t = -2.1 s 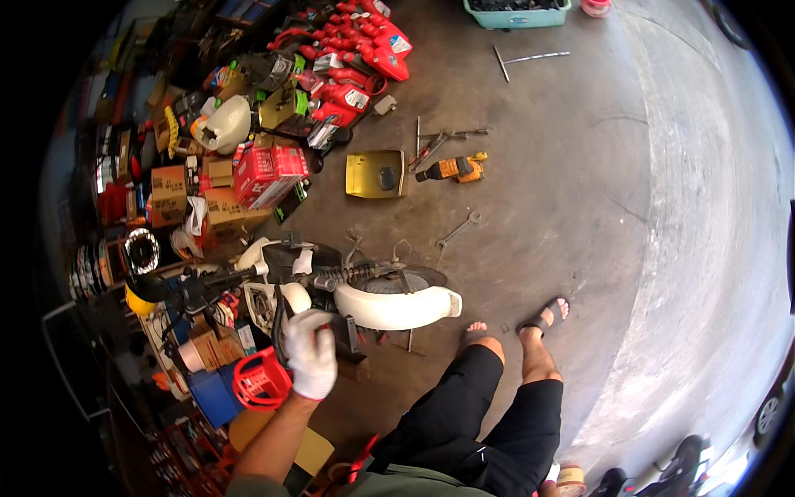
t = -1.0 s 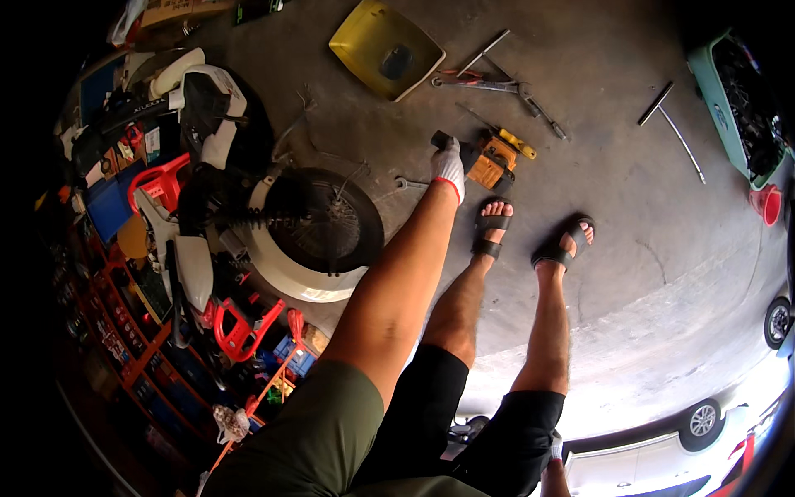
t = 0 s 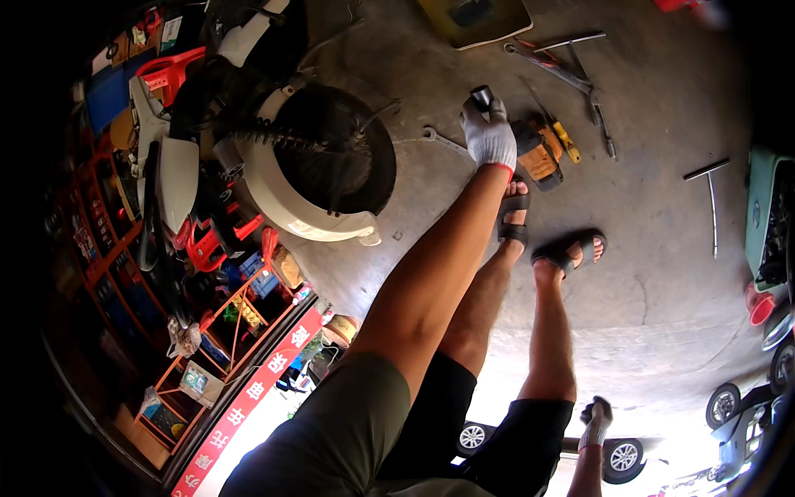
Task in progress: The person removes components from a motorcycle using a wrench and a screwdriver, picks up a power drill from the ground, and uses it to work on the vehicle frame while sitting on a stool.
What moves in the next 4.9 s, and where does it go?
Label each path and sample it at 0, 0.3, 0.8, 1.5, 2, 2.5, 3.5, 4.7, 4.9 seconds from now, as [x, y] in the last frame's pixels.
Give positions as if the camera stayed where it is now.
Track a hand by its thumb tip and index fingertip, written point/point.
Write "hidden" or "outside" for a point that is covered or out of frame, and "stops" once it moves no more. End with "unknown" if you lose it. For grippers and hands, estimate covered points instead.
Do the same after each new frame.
orange and black cordless impact drill: [535, 153] [535, 153] [535, 153] [535, 153] [535, 153] [535, 153] [535, 146] [521, 141] [554, 144]
short black impact socket: [481, 97] [565, 232] [719, 322] hidden hidden hidden hidden hidden hidden
left hand: [491, 101]/[478, 102] [565, 256]/[565, 227] [556, 304]/[561, 290] [663, 372]/[664, 367] [667, 364]/[665, 357] [609, 297]/[608, 289] [514, 256]/[515, 249] [563, 160]/[533, 143] [549, 176]/[523, 171]
right hand: [596, 402]/[595, 396] [615, 321]/[622, 294] [733, 296]/[726, 287] unknown

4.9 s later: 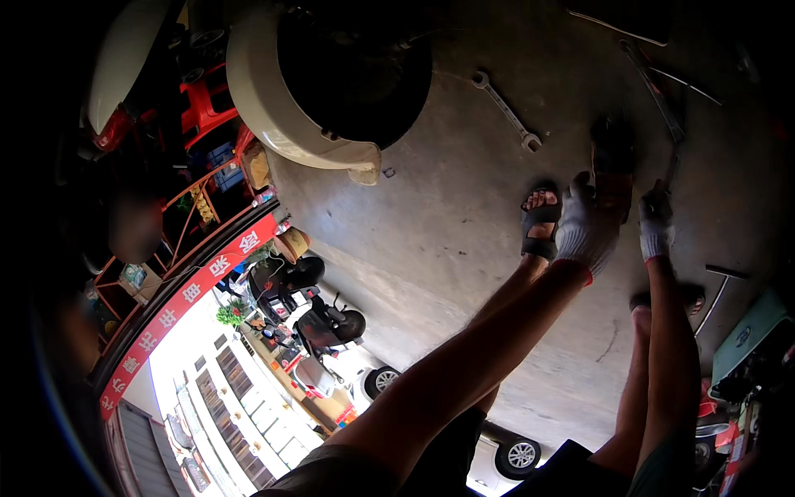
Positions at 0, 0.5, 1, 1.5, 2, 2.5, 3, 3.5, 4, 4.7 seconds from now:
orange and black cordless impact drill: [611, 168] [586, 164] [582, 193] [498, 335] [391, 370] [292, 297] [223, 247] [210, 213] [226, 132] [294, 80]
long silver socket: hidden hidden hidden hidden hidden hidden [203, 208] [194, 195] [224, 145] [286, 72]
left hand: [591, 199]/[562, 177] [523, 266]/[529, 278] [538, 306]/[526, 253] [475, 395]/[473, 375] [352, 424]/[359, 413] [232, 220]/[237, 214] [203, 189]/[204, 195] [196, 180]/[202, 188] [219, 101]/[219, 113] [286, 76]/[284, 83]
right hand: [623, 191]/[624, 190] [594, 203]/[618, 178] [570, 200]/[609, 193] [467, 360]/[502, 354] [366, 404]/[379, 386] [257, 310]/[261, 294] [188, 258]/[188, 253] [181, 231]/[188, 226] [196, 140]/[203, 136] [273, 90]/[280, 80]

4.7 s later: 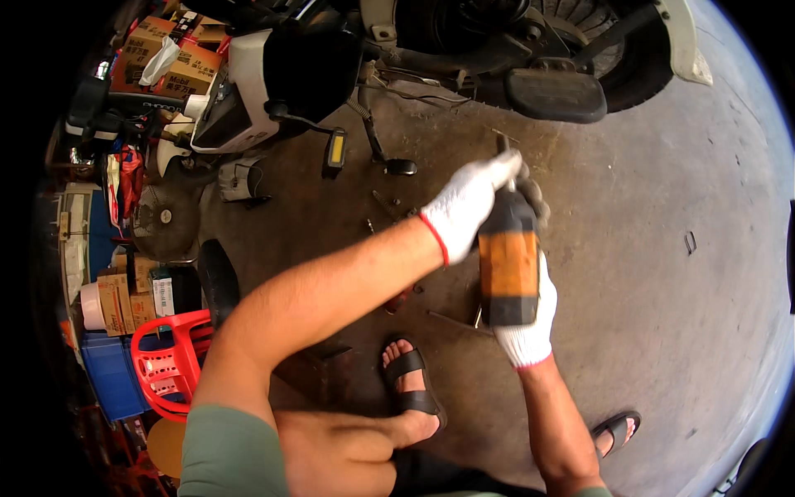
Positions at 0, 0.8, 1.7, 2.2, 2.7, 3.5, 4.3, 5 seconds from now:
orange and black cordless impact drill: [509, 258] [456, 210] [444, 192] [436, 192] [440, 192] [437, 195] [470, 245] [573, 285]
long silver socket: [504, 152] hidden [455, 98] [449, 99] [451, 100] [452, 100] [469, 146] [580, 176]
left hand: [511, 155]/[523, 178] [442, 128]/[462, 143] [448, 111]/[471, 126] [441, 111]/[465, 125] [444, 108]/[464, 128] [443, 110]/[464, 129] [451, 108]/[464, 119] [459, 192]/[456, 203]
right hand: [515, 265]/[503, 243] [447, 224]/[481, 191] [445, 206]/[457, 185] [430, 205]/[445, 184] [433, 206]/[449, 185] [437, 210]/[445, 190] [473, 253]/[478, 226] [535, 299]/[547, 279]

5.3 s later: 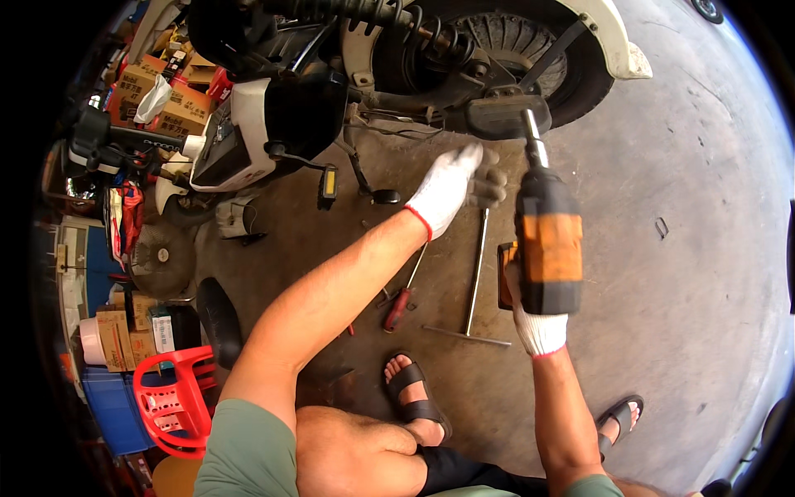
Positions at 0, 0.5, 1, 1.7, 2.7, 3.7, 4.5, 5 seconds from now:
orange and black cordless impact drill: [547, 244] [522, 193] [525, 192] [602, 259] [616, 265] stops
long silver socket: [533, 137] [496, 107] [497, 108] [623, 180] [643, 187] stops
steel T-handle socket wrench: [477, 278] [477, 278] [477, 278] [477, 278] [485, 294] [688, 59] [711, 64] [660, 102]
left hand: [477, 151]/[491, 163] [474, 114]/[486, 119] [484, 115]/[493, 122] [458, 272]/[449, 269] [463, 304]/[465, 296] [481, 277]/[493, 268] [490, 272]/[498, 265] [451, 221]/[456, 217]
right hand: [517, 260]/[523, 237] [507, 219]/[520, 192] [518, 214]/[527, 190] [588, 260]/[609, 226] [504, 281]/[501, 259] [736, 205]/[710, 196] [731, 187]/[705, 191] [682, 243]/[661, 254]

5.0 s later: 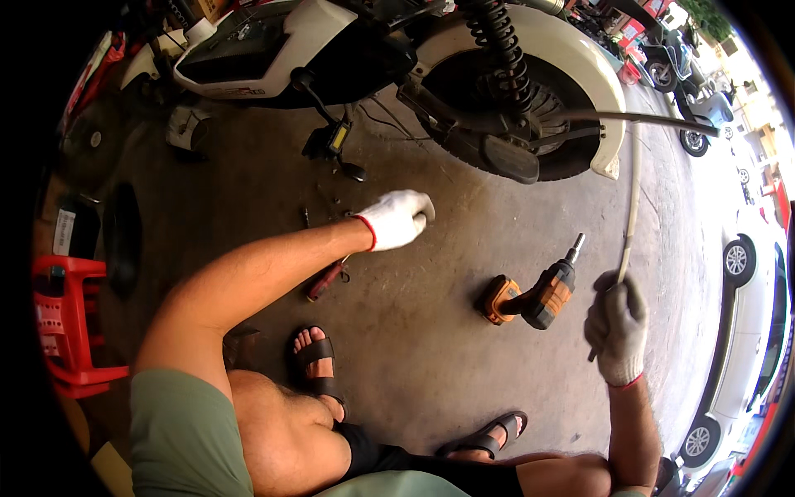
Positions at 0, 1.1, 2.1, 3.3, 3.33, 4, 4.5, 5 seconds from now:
steel T-handle socket wrench: [634, 205] [427, 356] stops
left hand: [424, 218]/[426, 215] [502, 161]/[504, 165] [433, 279]/[407, 265] [702, 97]/[699, 104] [697, 94]/[694, 101] [647, 67]/[648, 73] [693, 140]/[693, 143] [589, 99]/[589, 100]
right hand: [613, 286]/[597, 290] [485, 382]/[480, 377] [571, 403]/[566, 405] [760, 291]/[755, 301] [760, 288]/[755, 298] [677, 69]/[676, 73] [586, 22]/[587, 21] [600, 53]/[600, 52]

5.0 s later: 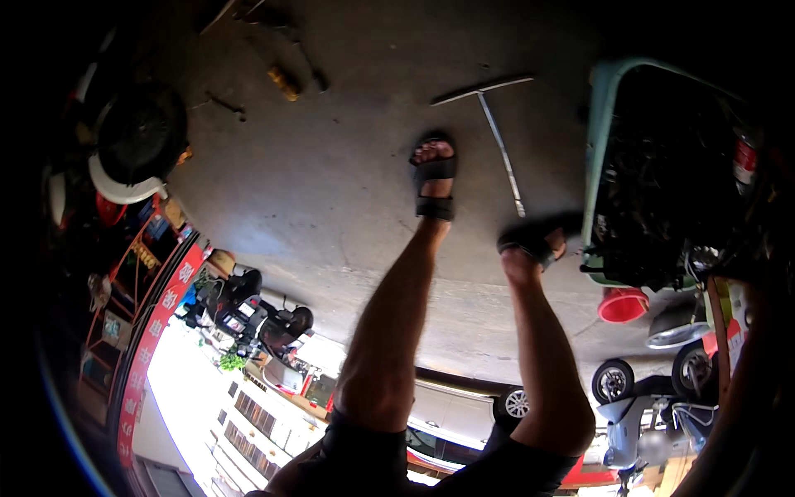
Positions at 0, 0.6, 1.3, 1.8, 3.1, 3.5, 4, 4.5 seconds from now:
chrome T-handle socket wrench: [499, 143] [499, 143] [499, 143] [499, 143] [467, 177] [278, 165] [220, 157] [220, 157]
short sledge hammer: hidden hidden [272, 424] [319, 356] [300, 327] [283, 338] [201, 344] [171, 249]
left hand: [438, 146]/[438, 147] [344, 374]/[346, 368] [265, 424]/[272, 425] [294, 328]/[313, 337] [294, 303]/[299, 308] [273, 317]/[278, 319] [187, 337]/[185, 335] [211, 324]/[216, 320]
right hand: [697, 234]/[703, 235] [696, 332]/[693, 325] [337, 488]/[336, 467] [560, 242]/[566, 243] [484, 214]/[486, 215] [281, 236]/[285, 226] [219, 362]/[223, 357] [180, 275]/[182, 276]

